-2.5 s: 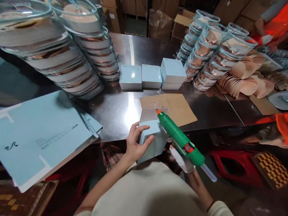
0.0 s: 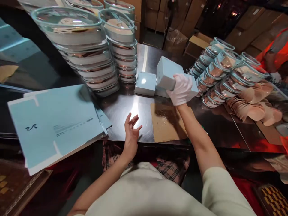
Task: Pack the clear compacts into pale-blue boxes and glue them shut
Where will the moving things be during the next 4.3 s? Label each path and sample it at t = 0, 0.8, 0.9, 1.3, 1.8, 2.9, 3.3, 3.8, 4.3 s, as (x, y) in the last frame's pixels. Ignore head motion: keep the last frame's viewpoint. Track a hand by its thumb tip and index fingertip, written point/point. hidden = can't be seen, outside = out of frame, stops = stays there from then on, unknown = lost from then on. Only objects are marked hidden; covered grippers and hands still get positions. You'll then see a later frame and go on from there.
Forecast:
green hot glue gun: hidden (192, 123) (192, 123) (192, 123) (192, 123) (192, 123) (192, 124) (218, 131) (179, 154)
pale-blue cardboard box: (170, 74) (168, 81) stops
pale-blue cardboard box: (56, 126) (127, 136) (135, 137) (146, 139) (144, 154) (160, 152) (156, 148) (156, 150) (160, 151)
right hand: (170, 90)/(173, 79) (173, 129)/(171, 120) (171, 132)/(168, 124) (182, 134)/(178, 129) (164, 155)/(157, 152) (174, 150)/(180, 143) (189, 135)/(194, 137) (198, 140)/(202, 140) (170, 156)/(172, 159)

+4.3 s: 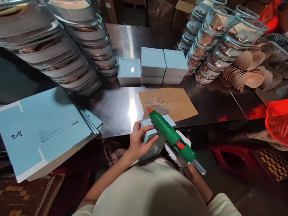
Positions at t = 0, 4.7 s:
green hot glue gun: (172, 137) (184, 108)
right hand: (165, 140)/(168, 142) (166, 135)/(161, 113)

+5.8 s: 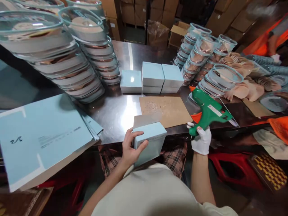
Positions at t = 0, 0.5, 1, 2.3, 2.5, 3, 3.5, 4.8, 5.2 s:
green hot glue gun: (210, 110) (195, 121) (183, 130) (178, 116) stops
pale-blue cardboard box: (149, 142) (151, 141) (151, 139) (141, 138) (138, 129) (131, 73) stops
pale-blue cardboard box: (45, 138) (45, 138) (45, 138) (45, 138) (45, 138) (45, 138) (38, 112) (146, 139) (153, 140)
left hand: (145, 140)/(142, 134) (152, 139)/(148, 134) (148, 139)/(144, 133) (126, 123)/(124, 123) (111, 117)/(111, 114) (60, 144)/(33, 138) (39, 139)/outside (131, 151)/(128, 137) (145, 157)/(137, 144)

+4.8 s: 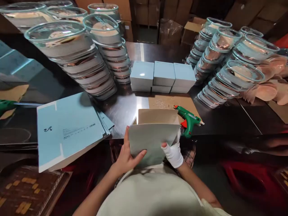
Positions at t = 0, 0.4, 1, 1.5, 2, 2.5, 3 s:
green hot glue gun: (189, 119) (189, 119) (190, 119) (186, 127) (179, 139) (191, 117) (190, 117)
pale-blue cardboard box: (154, 139) (160, 141) (156, 143) (160, 142) (158, 143) (159, 143) (159, 149)
left hand: (139, 149)/(136, 136) (152, 157)/(145, 143) (150, 143)/(147, 137) (159, 138)/(156, 132) (159, 140)/(155, 134) (153, 141)/(149, 134) (150, 143)/(141, 132)
right hand: (163, 144)/(176, 121) (175, 137)/(177, 129) (189, 124)/(193, 128) unknown

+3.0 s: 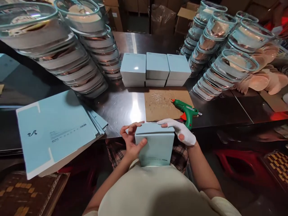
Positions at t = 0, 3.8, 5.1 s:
green hot glue gun: (186, 110) (186, 110) (203, 128)
pale-blue cardboard box: (154, 144) (141, 118) (156, 133)
left hand: (145, 139)/(135, 128) (130, 133)/(125, 121) (153, 131)/(149, 126)
right hand: (171, 136)/(160, 126) (156, 115)/(159, 106) (184, 136)/(177, 131)

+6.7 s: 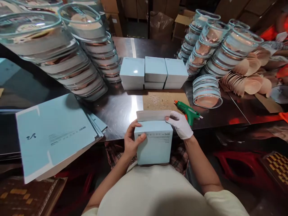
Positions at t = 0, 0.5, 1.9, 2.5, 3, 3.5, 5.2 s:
green hot glue gun: (189, 112) (189, 112) (189, 112) (189, 112) (189, 112) (189, 112) (187, 121)
pale-blue cardboard box: (153, 140) (152, 142) (179, 61) stops
pale-blue cardboard box: (53, 135) (53, 135) hidden (132, 155) (143, 137) (157, 139) (153, 136)
right hand: (166, 120)/(161, 116) (162, 135)/(162, 120) (157, 116)/(157, 114) (148, 147)/(144, 155) (164, 149)/(169, 127) (168, 133)/(173, 127) (178, 127)/(180, 129)

